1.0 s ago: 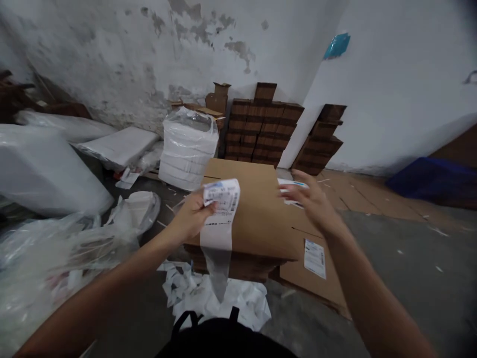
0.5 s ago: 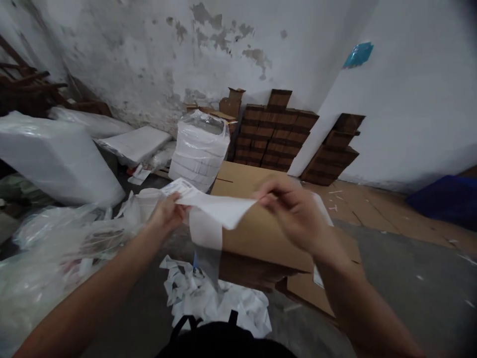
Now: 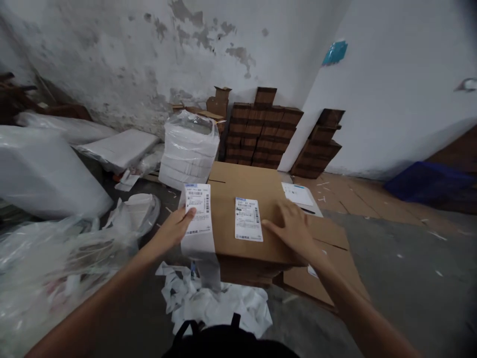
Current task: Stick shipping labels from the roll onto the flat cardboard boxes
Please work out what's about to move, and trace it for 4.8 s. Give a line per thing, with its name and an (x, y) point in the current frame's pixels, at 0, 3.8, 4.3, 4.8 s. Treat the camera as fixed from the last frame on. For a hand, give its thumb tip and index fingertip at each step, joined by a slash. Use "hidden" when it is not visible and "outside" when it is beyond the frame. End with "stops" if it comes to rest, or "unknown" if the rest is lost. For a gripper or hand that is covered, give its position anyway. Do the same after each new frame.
strip of shipping labels: (198, 227) hidden (215, 232) (220, 241)

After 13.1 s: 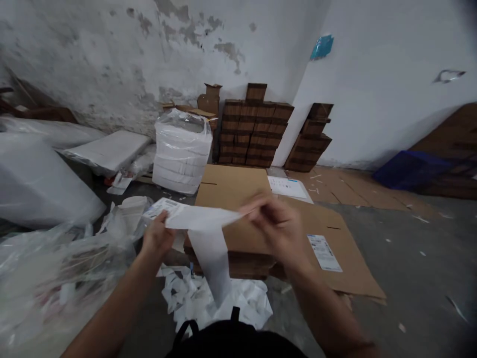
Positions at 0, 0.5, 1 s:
strip of shipping labels: hidden (193, 234) (207, 227)
white shipping label: (205, 217) (237, 214) (237, 214)
right hand: (247, 201)/(241, 203) (250, 215)/(263, 202) (353, 228)/(368, 236)

